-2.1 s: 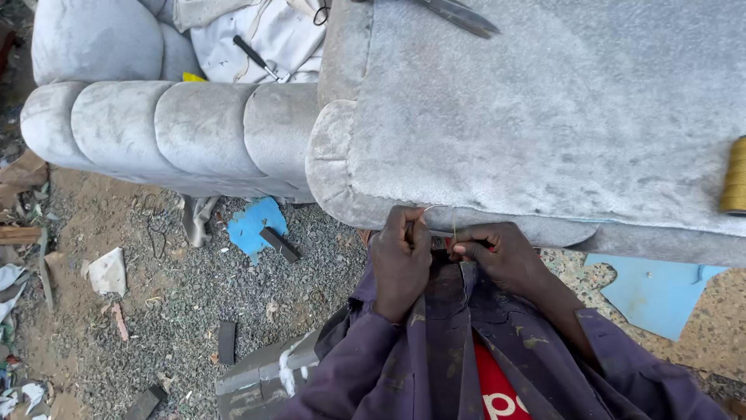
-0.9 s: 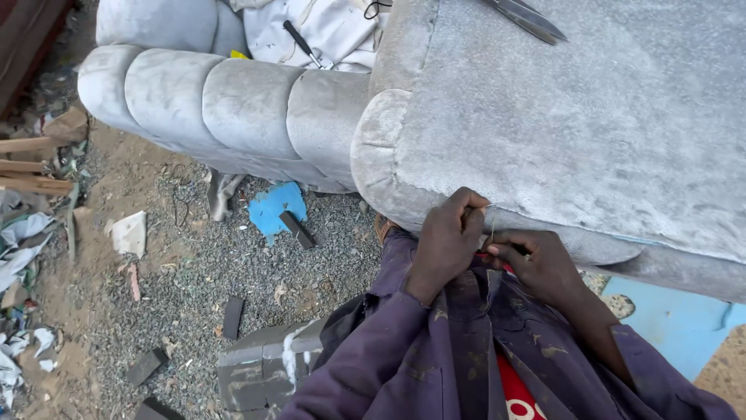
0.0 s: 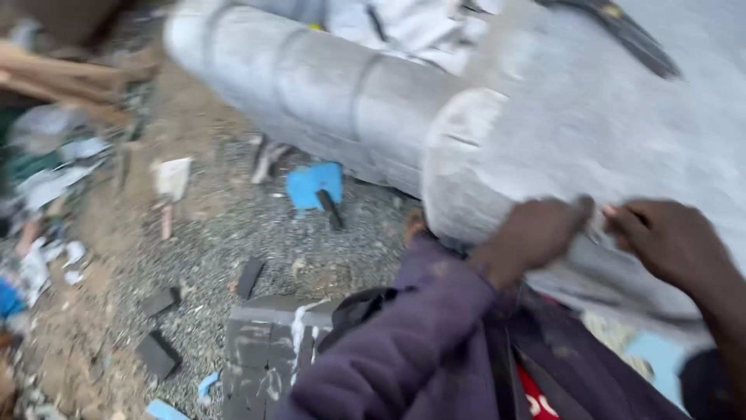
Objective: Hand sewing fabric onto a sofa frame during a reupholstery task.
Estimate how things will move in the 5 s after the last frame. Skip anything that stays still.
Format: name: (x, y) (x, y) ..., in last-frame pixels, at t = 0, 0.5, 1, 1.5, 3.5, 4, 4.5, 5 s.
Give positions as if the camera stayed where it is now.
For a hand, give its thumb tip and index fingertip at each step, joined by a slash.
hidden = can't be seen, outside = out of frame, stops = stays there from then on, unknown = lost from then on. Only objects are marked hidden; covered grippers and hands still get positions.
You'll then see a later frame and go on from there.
curved metal needle: (567, 235) (587, 250) (512, 232) (441, 215) hidden hidden hidden (537, 230)
strand of yellow thread: hidden hidden (499, 248) (508, 275) (500, 258) (469, 245) (505, 273) (554, 257)
left hand: (582, 228)/(580, 216) (568, 221)/(592, 218) (456, 235)/(463, 237) (448, 230)/(453, 241) unknown
right hand: (606, 207)/(613, 241) (587, 267)/(609, 295) (552, 275)/(531, 259) (567, 258)/(556, 278) (592, 243)/(570, 265) (583, 242)/(555, 222) (558, 261)/(540, 258) (549, 270)/(537, 261)

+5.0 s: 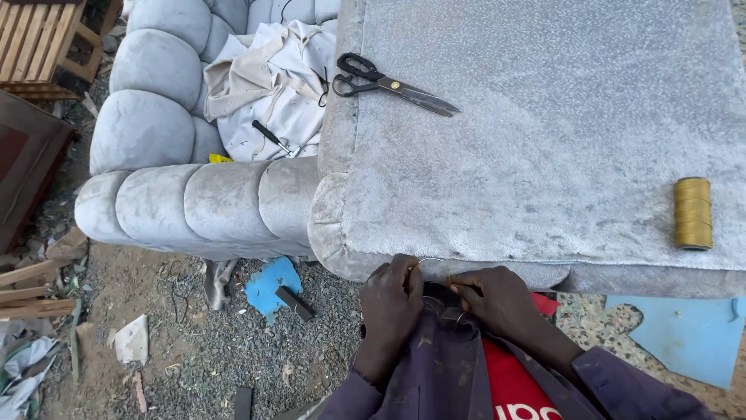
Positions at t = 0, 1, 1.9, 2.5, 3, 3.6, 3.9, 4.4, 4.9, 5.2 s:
curved metal needle: (420, 261) (436, 262) (341, 282) (287, 294) (343, 278) (429, 255) (426, 257) (436, 257) (441, 257) (460, 254)
strand of yellow thread: (449, 275) (444, 285) (407, 294) (383, 299) (421, 316) (449, 299) (452, 294) (449, 296) (451, 299) (457, 279)
left hand: (416, 269)/(417, 267) (440, 267)/(434, 268) (478, 269)/(485, 266) (292, 305)/(295, 306) (353, 289)/(352, 275) (425, 261)/(425, 260) (423, 261)/(423, 261) (430, 257)/(434, 261) (434, 260)/(436, 265) (450, 256)/(450, 261)
right hand: (453, 287)/(446, 282) (459, 296)/(453, 293) (480, 276)/(497, 303) (437, 291)/(423, 292) (489, 277)/(472, 282) (472, 300)/(453, 303) (474, 311)/(452, 303) (455, 307)/(443, 297) (458, 322)/(447, 306) (495, 251)/(489, 251)

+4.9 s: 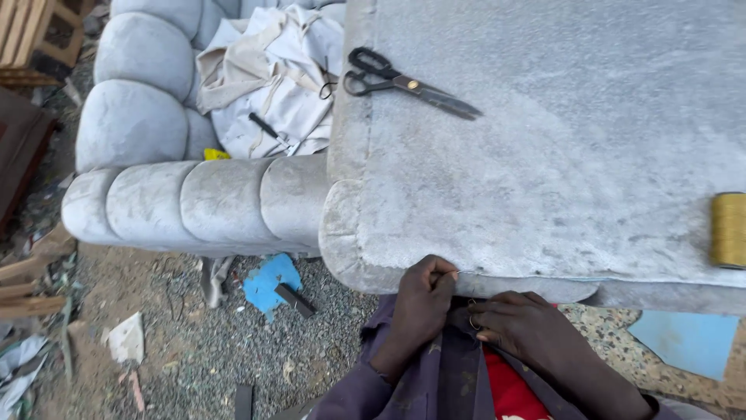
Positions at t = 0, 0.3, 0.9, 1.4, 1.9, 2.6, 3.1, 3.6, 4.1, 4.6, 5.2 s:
curved metal needle: (462, 272) (481, 268) (493, 274) hidden hidden hidden (449, 273) (453, 274) (454, 274) (472, 273) (458, 274)
strand of yellow thread: (472, 315) (478, 293) (489, 252) (482, 265) (473, 281) hidden hidden (476, 290) (475, 289) hidden hidden
left hand: (454, 275)/(456, 280) (471, 270)/(470, 274) (465, 270)/(460, 272) (517, 294)/(522, 284) (456, 287)/(464, 298) (400, 293)/(411, 289) (441, 274)/(444, 273) (445, 278)/(451, 277) (448, 278)/(453, 275) (467, 272)/(472, 272) (447, 290)/(438, 295)
right hand: (479, 338)/(467, 320) (527, 272)/(518, 270) (506, 256)/(499, 283) (514, 301)/(523, 320) (497, 308)/(492, 349) (542, 300)/(525, 301) (521, 296)/(496, 300) (492, 294)/(471, 300) (491, 291)/(470, 298) (484, 294)/(467, 300) (491, 357)/(469, 317)

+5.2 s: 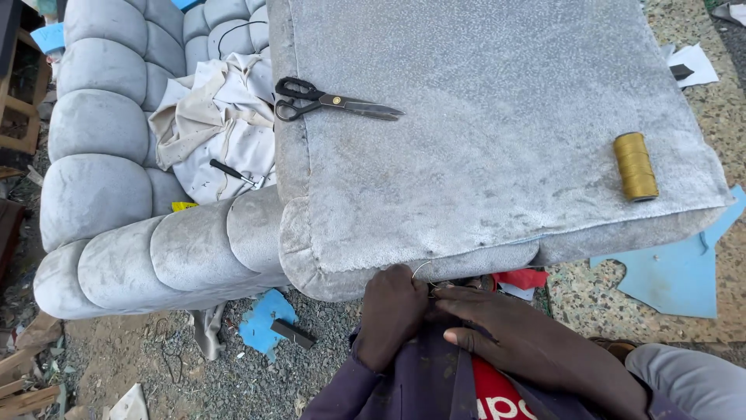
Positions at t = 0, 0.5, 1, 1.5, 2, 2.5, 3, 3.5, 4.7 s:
curved metal needle: (420, 267) (423, 264) (418, 264) (418, 266) (437, 258) (448, 257) (371, 301) (302, 341) (412, 263)
strand of yellow thread: hidden hidden hidden hidden hidden hidden hidden (385, 334) (446, 307)
left hand: (412, 285)/(405, 291) (415, 281)/(411, 288) (409, 281)/(409, 274) (408, 278)/(412, 276) (424, 268)/(426, 268) (434, 268)/(420, 251) (431, 258)/(440, 264) (292, 355)/(304, 345) (407, 274)/(409, 270)
right hand: (447, 334)/(428, 304) (448, 326)/(440, 292) (448, 315)/(446, 279) (448, 317)/(444, 280) (491, 265)/(491, 259) (456, 263)/(469, 272) (481, 261)/(470, 291) (449, 274)/(433, 276) (493, 339)/(461, 349)

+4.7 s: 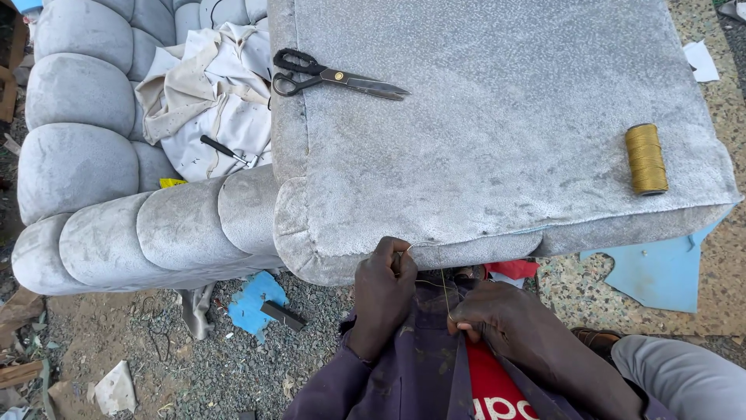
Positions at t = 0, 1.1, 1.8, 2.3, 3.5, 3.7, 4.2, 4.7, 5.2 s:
curved metal needle: (411, 246) (420, 241) (421, 246) (444, 238) (475, 240) (470, 263) (447, 274) (421, 286) (420, 283)
strand of yellow thread: (445, 292) (441, 292) (424, 266) (447, 243) hidden hidden (428, 254) (422, 258) (418, 273)
left hand: (406, 257)/(408, 253) (412, 245)/(423, 244) (410, 253)/(419, 252) (423, 243)/(432, 240) (468, 247)/(469, 248) (471, 243)/(482, 250) (436, 286)/(444, 283) (399, 282)/(412, 277) (422, 297)/(428, 263)
right hand: (492, 325)/(459, 334) (463, 326)/(461, 341) (445, 293)/(445, 278) (474, 236)/(461, 227) (468, 259)/(485, 277) (479, 263)/(485, 284) (469, 276)/(459, 295) (452, 260)/(439, 277) (433, 284)/(443, 291)

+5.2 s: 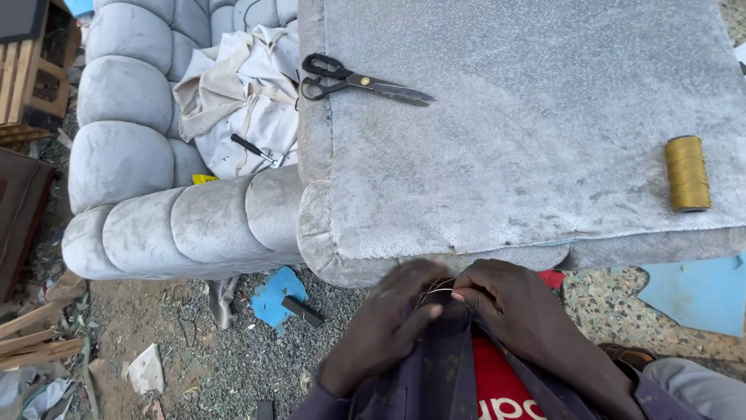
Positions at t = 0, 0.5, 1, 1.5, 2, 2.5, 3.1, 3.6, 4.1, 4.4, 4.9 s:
curved metal needle: (441, 291) (324, 317) (434, 264) (440, 255) (444, 257) (454, 260) (455, 255) (473, 250) (478, 254) (497, 274) hidden
strand of yellow thread: (438, 281) (398, 327) (480, 290) (469, 271) (466, 267) (467, 279) hidden hidden (468, 251) (463, 257) (455, 269)
left hand: (442, 306)/(450, 272) (324, 328)/(331, 333) (427, 269)/(431, 270) (431, 268)/(431, 272) (435, 266)/(442, 268) (446, 273)/(446, 281) (443, 267)/(443, 274) (450, 265)/(444, 274) (476, 249)/(461, 232) (505, 258)/(505, 260) (430, 264)/(445, 270)
right hand: (453, 293)/(464, 300) (464, 274)/(448, 269) (498, 299)/(482, 298) (484, 301)/(475, 302) (475, 295)/(468, 302) (465, 329)/(453, 312) (508, 270)/(503, 265) (507, 248)/(502, 249) (489, 259)/(507, 279) (503, 273)/(526, 297) (506, 286)/(491, 294)

